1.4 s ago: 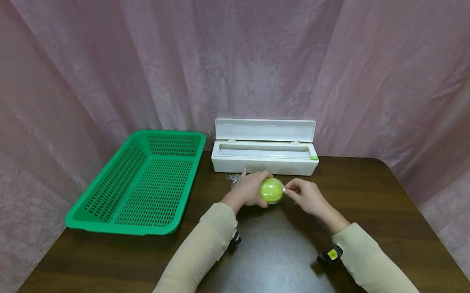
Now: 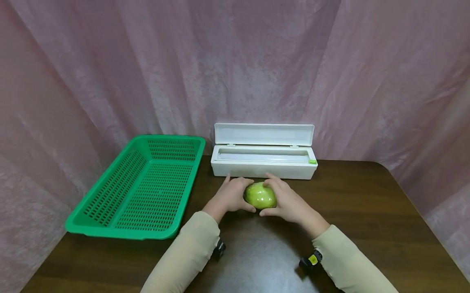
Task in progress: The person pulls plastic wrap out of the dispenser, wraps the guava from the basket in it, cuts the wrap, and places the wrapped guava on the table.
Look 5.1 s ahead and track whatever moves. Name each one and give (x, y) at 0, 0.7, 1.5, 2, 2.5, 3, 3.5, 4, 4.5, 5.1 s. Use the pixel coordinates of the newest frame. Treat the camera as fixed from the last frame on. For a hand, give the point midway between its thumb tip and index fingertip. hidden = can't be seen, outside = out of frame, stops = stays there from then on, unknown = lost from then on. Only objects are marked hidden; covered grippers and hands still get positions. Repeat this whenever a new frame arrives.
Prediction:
left hand: (253, 194) (244, 186) (245, 186) (245, 186) (244, 183) (245, 187) stops

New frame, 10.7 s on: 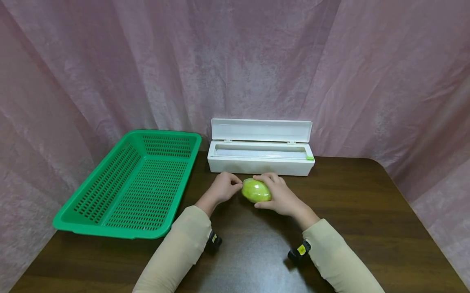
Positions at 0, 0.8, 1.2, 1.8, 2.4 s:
green guava in plastic wrap: (256, 191) (257, 192) (259, 190) (263, 191) (271, 196)
left hand: (241, 185) (240, 184) (241, 181) (243, 194) (256, 198)
right hand: (252, 191) (251, 190) (256, 187) (269, 186) (279, 192)

